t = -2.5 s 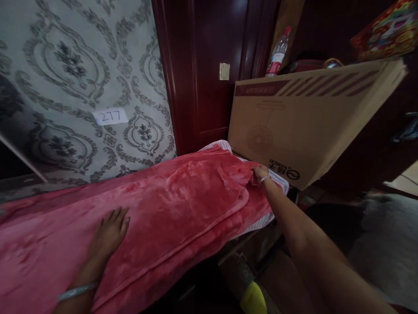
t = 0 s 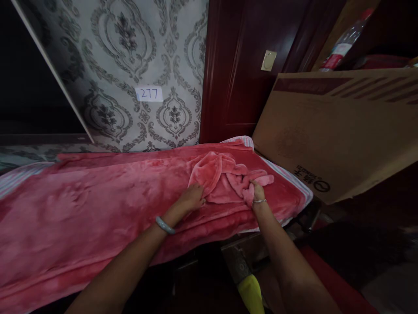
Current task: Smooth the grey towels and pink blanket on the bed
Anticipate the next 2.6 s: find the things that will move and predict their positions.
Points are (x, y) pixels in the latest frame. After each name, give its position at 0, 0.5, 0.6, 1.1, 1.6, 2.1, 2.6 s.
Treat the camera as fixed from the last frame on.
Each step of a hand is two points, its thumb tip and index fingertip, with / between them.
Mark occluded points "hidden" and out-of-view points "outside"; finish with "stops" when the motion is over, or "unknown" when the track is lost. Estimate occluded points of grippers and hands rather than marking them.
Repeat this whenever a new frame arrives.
pink fleece blanket: (153, 199) (144, 207) (145, 203) (141, 209) (139, 212) (135, 212) (136, 209)
left hand: (205, 202)/(204, 197) (162, 188)/(163, 186) (163, 193)/(164, 189) (163, 194)/(159, 192) (163, 195)/(162, 184) (162, 199)/(161, 186) (156, 192)/(158, 193)

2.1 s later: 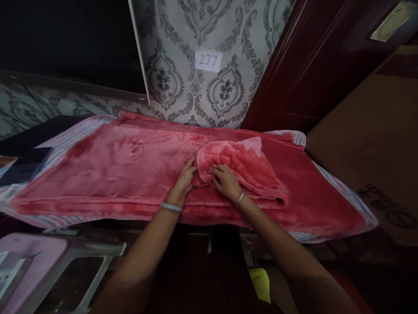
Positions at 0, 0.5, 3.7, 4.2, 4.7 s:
pink fleece blanket: (176, 173) (177, 170) (205, 164) (205, 172) (211, 167)
left hand: (202, 169)/(202, 157) (196, 161)/(197, 162) (203, 163)/(204, 160) (244, 190)/(248, 180) (253, 178)/(252, 179)
right hand: (212, 178)/(207, 174) (198, 177)/(194, 172) (365, 200)/(382, 202) (307, 187)/(312, 178) (315, 185)/(313, 184)

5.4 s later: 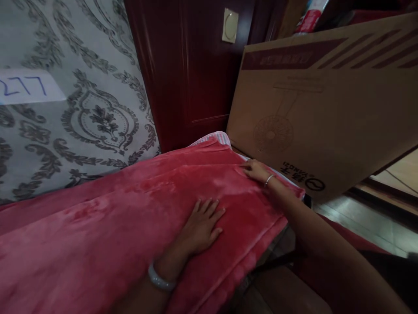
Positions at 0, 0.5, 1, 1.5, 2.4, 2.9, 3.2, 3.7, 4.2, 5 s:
pink fleece blanket: (144, 231) (146, 228) (145, 226) (147, 227) (150, 224) (153, 223) (148, 225) (151, 215) (153, 214) (176, 214)
left hand: (219, 229)/(225, 210) (219, 228)/(225, 210) (219, 228)/(225, 210) (219, 228)/(224, 209) (220, 231)/(225, 209) (219, 231)/(226, 209) (220, 231)/(225, 209) (217, 229)/(225, 209) (218, 227)/(224, 208) (188, 162)/(185, 168)
right hand: (242, 169)/(237, 167) (244, 175)/(244, 178) (242, 162)/(240, 165) unknown

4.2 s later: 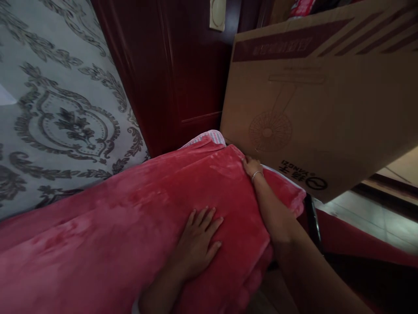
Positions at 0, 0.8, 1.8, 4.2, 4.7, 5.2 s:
pink fleece blanket: (144, 231) (171, 228) (200, 218) (146, 282) (150, 280) (149, 274)
left hand: (217, 242)/(223, 219) (180, 167)/(177, 174) (213, 152)/(209, 154) (58, 243)/(40, 240) (60, 244)/(44, 239) (60, 241)/(43, 237)

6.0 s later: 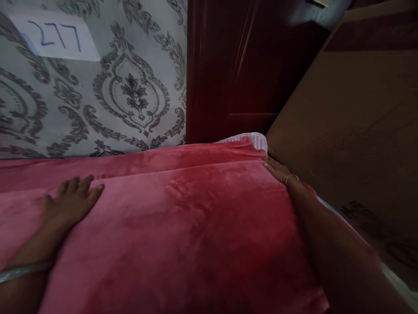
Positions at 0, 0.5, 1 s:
pink fleece blanket: (167, 231) (163, 224) (159, 224)
right hand: (262, 163)/(260, 159) (267, 159)/(265, 157) (235, 199)/(232, 183)

